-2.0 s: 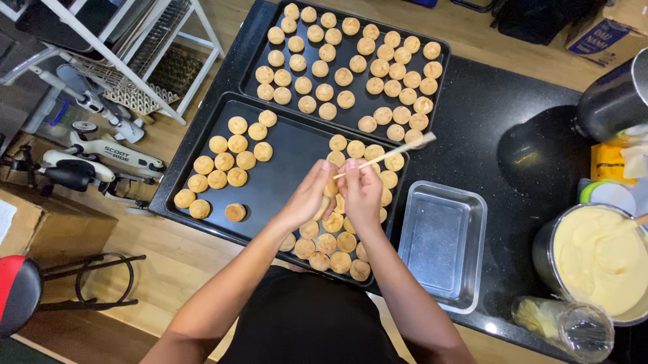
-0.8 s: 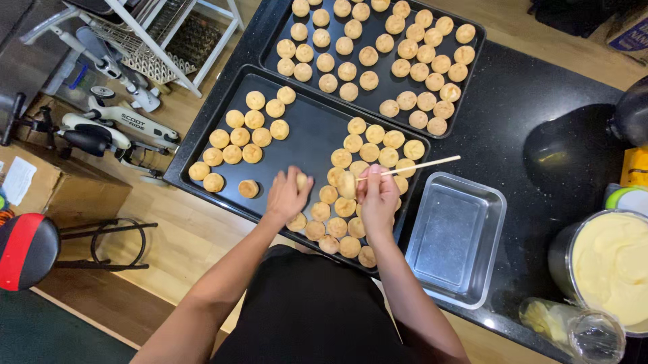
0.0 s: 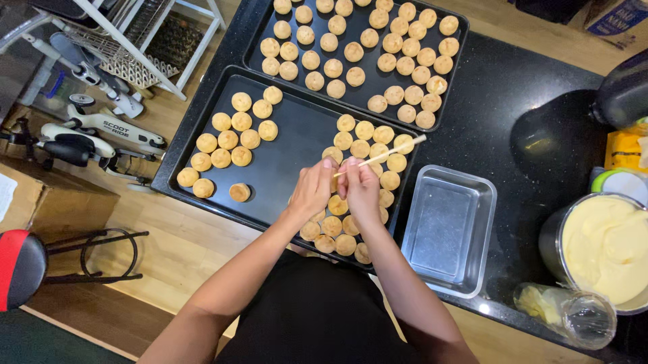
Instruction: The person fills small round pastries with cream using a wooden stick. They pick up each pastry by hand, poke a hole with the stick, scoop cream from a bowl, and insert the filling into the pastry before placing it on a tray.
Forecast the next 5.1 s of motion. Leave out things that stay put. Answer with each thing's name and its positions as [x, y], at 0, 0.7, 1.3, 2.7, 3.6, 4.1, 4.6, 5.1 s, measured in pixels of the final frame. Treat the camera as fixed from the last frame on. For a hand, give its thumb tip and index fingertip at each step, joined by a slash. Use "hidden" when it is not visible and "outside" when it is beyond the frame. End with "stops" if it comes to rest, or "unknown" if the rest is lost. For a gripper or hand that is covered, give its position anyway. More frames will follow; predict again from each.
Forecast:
wooden stick: [381, 156] [391, 166] [379, 158] [368, 152] [384, 154] [379, 164] [361, 142] [403, 158]
small round pastry: [332, 183] [304, 180] stops
small round pastry: [239, 192] [239, 192] [242, 179] [314, 164] [327, 163] [326, 164] [320, 164] [315, 164]
left hand: [327, 159]/[335, 171] [298, 178]/[285, 167] [258, 185]/[239, 171] [310, 137]/[329, 148] [317, 140]/[334, 155] [318, 140]/[335, 154] [329, 148]/[340, 163] [324, 154]/[309, 150]
right hand: [352, 158]/[342, 170] [365, 163]/[355, 173] [354, 159]/[345, 169] [327, 155]/[325, 161] [350, 152]/[340, 159] [343, 160]/[336, 163] [337, 157]/[338, 164] [370, 158]/[360, 170]

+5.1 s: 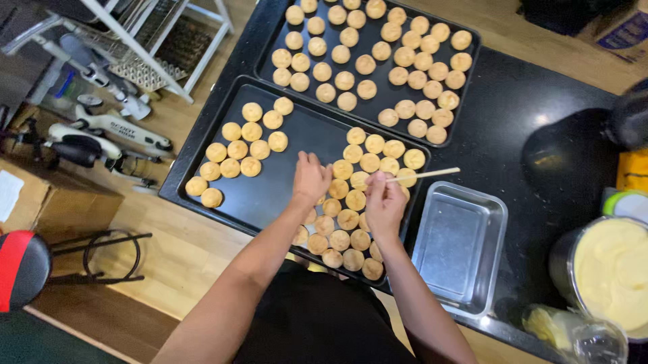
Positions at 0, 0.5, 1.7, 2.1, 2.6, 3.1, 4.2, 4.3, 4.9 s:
wooden stick: [413, 176] [399, 173] [360, 186] [379, 157] [382, 178] [411, 168] [405, 147] [426, 151] [414, 168]
small round pastry: [250, 167] hidden [324, 177] [335, 184] [336, 180] [322, 149] hidden hidden hidden
small round pastry: [277, 142] [277, 142] [277, 142] [277, 142] [277, 142] [277, 142] [313, 151] [322, 148] [344, 154]
small round pastry: [259, 150] [259, 150] [259, 150] [259, 150] [259, 150] [259, 150] [317, 173] [323, 175] [341, 188]
left hand: [331, 165]/[316, 161] [270, 170]/[252, 153] [319, 158]/[337, 172] [328, 162]/[337, 176] [329, 164]/[344, 175] [330, 142]/[317, 139] [297, 138]/[318, 140] [304, 135]/[329, 137] [326, 138]/[349, 140]
right hand: [379, 175]/[368, 185] [372, 172]/[361, 183] [327, 177]/[324, 179] [346, 167]/[340, 178] [348, 175]/[343, 180] [377, 165]/[367, 175] [367, 146]/[358, 156] [370, 142]/[360, 151] [367, 150]/[356, 154]

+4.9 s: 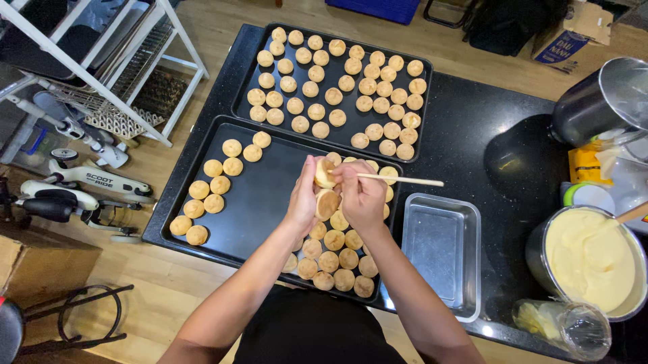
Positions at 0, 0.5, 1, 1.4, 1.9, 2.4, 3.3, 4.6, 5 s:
wooden stick: [389, 178] [379, 186] [388, 193] [382, 188] [417, 203] [422, 192] [383, 175] [405, 176] [396, 168]
small round pastry: [325, 173] [332, 179] [328, 175] [329, 182] [302, 163] [315, 165] stops
small round pastry: [326, 204] [334, 210] [328, 204] [328, 210] [363, 211] [363, 196] [341, 197] [314, 149] [314, 149]
small round pastry: [261, 140] [261, 140] [261, 140] [261, 140] [261, 140] [261, 140] [261, 140] [261, 140] [291, 138]
left hand: [307, 160]/[329, 160] [320, 169]/[336, 170] [308, 166]/[332, 165] [314, 170]/[334, 171] [312, 158]/[299, 155] [338, 174]/[336, 165] [341, 180]/[341, 193] [282, 138]/[262, 121] [296, 133]/[290, 131]
right hand: [345, 166]/[335, 171] [344, 175]/[340, 179] [347, 190]/[343, 197] [347, 191]/[341, 203] [391, 198]/[378, 209] [390, 186]/[377, 195] [358, 178]/[346, 191] [386, 167]/[373, 175] [373, 162]/[361, 170]

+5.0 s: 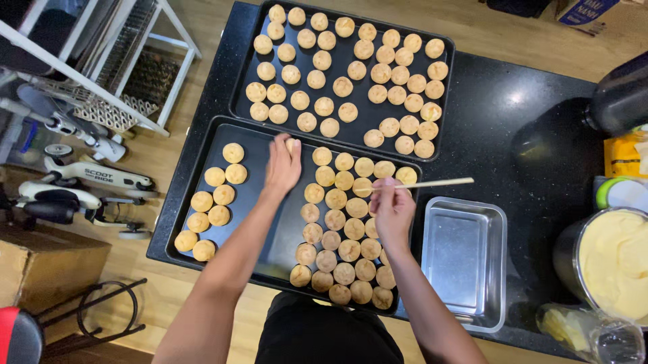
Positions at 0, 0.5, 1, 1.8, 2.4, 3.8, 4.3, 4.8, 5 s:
wooden stick: [415, 185] [397, 195] [424, 177] [479, 240] [383, 203] [352, 225] [366, 217] [379, 210] [413, 220]
small round pastry: [292, 146] [334, 199] [342, 204] [355, 210] [331, 213] [285, 257] stops
small round pastry: hidden [335, 239] [363, 253] [361, 246] hidden [273, 278] stops
small round pastry: [219, 215] [219, 215] [219, 215] [219, 215] [219, 215] [219, 215] [219, 205] [274, 201] [313, 215]
small round pastry: [204, 250] [204, 250] [204, 250] [204, 250] [204, 250] [204, 250] [240, 237] [281, 222] [315, 244]
left hand: [297, 140]/[290, 136] [316, 181]/[347, 178] [352, 201]/[363, 197] [334, 186]/[363, 192] [313, 199]/[330, 196] [257, 233]/[232, 229] [237, 204]/[209, 197] [261, 200]/[274, 188] [290, 205]/[318, 193]
right hand: [388, 179]/[374, 187] [349, 192]/[343, 196] [392, 182]/[375, 200] [422, 220]/[404, 230] [349, 217]/[342, 228] [324, 233]/[320, 243] [338, 225]/[331, 236] [346, 214]/[338, 226] [360, 214]/[348, 219]

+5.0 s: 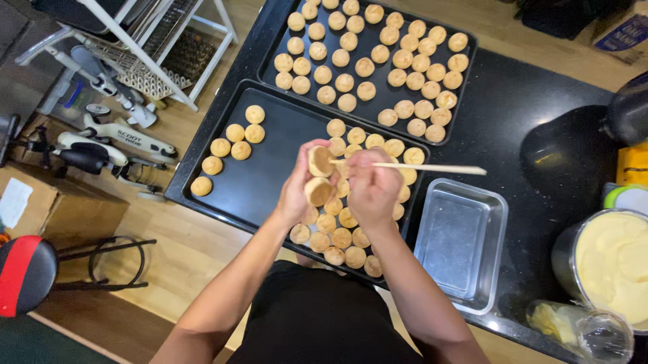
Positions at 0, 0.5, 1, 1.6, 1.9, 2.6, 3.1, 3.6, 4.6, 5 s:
wooden stick: [409, 167] [393, 169] [402, 148] [420, 172] [389, 179] [414, 174] [405, 171] [378, 192] [382, 174] [386, 169]
small round pastry: [320, 161] [335, 165] [345, 175] [342, 167] [341, 162] [305, 155] [300, 175] [296, 192] stops
small round pastry: [318, 191] [335, 198] [345, 203] [341, 194] [337, 186] [353, 178] [348, 183] hidden hidden [309, 168]
left hand: [300, 151]/[327, 146] [322, 157]/[345, 151] [334, 161]/[351, 159] [328, 155]/[351, 157] [324, 152]/[347, 153] [312, 150]/[305, 147] [319, 167]/[317, 163] [334, 160]/[344, 177] [322, 158]/[327, 170] [320, 166]/[303, 162]
right hand: [362, 155]/[351, 163] [346, 162]/[342, 170] [365, 153]/[353, 166] [383, 163]/[370, 171] [354, 176]/[350, 186] [382, 170]/[367, 179] [370, 172]/[357, 180] [350, 181]/[345, 182] [363, 168]/[351, 174] [365, 164]/[354, 175]

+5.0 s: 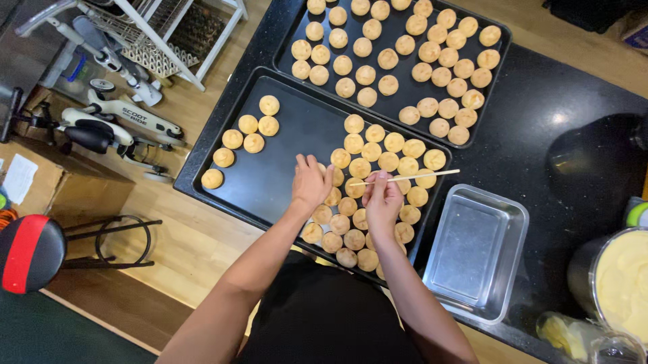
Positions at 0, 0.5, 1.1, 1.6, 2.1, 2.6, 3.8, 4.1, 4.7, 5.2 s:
wooden stick: [404, 178] [412, 175] [416, 170] [421, 155] [432, 167] [447, 151] [415, 165] [422, 193] [408, 180] [416, 163]
small round pastry: [268, 125] [268, 125] [279, 136] [353, 151] [369, 163] [377, 172] [367, 164] [361, 162] [347, 156] [334, 132]
small round pastry: [253, 143] [253, 143] [298, 161] [351, 183] [366, 195] [374, 203] [365, 191] [363, 188] [349, 183] hidden
left hand: [331, 168]/[313, 162] [294, 150]/[276, 140] [287, 132]/[278, 124] [334, 132]/[362, 135] [353, 144]/[377, 146] [366, 154]/[385, 156] [354, 151]/[370, 152] [347, 147]/[364, 148] [339, 141]/[347, 148] [343, 134]/[332, 123]
right hand: [382, 172]/[369, 182] [389, 169]/[376, 180] [393, 166]/[378, 175] [378, 146]/[370, 155] [388, 160]/[383, 163] [403, 153]/[389, 165] [380, 178]/[373, 190] [381, 183]/[368, 190] [389, 172]/[373, 179] [395, 159]/[381, 169]

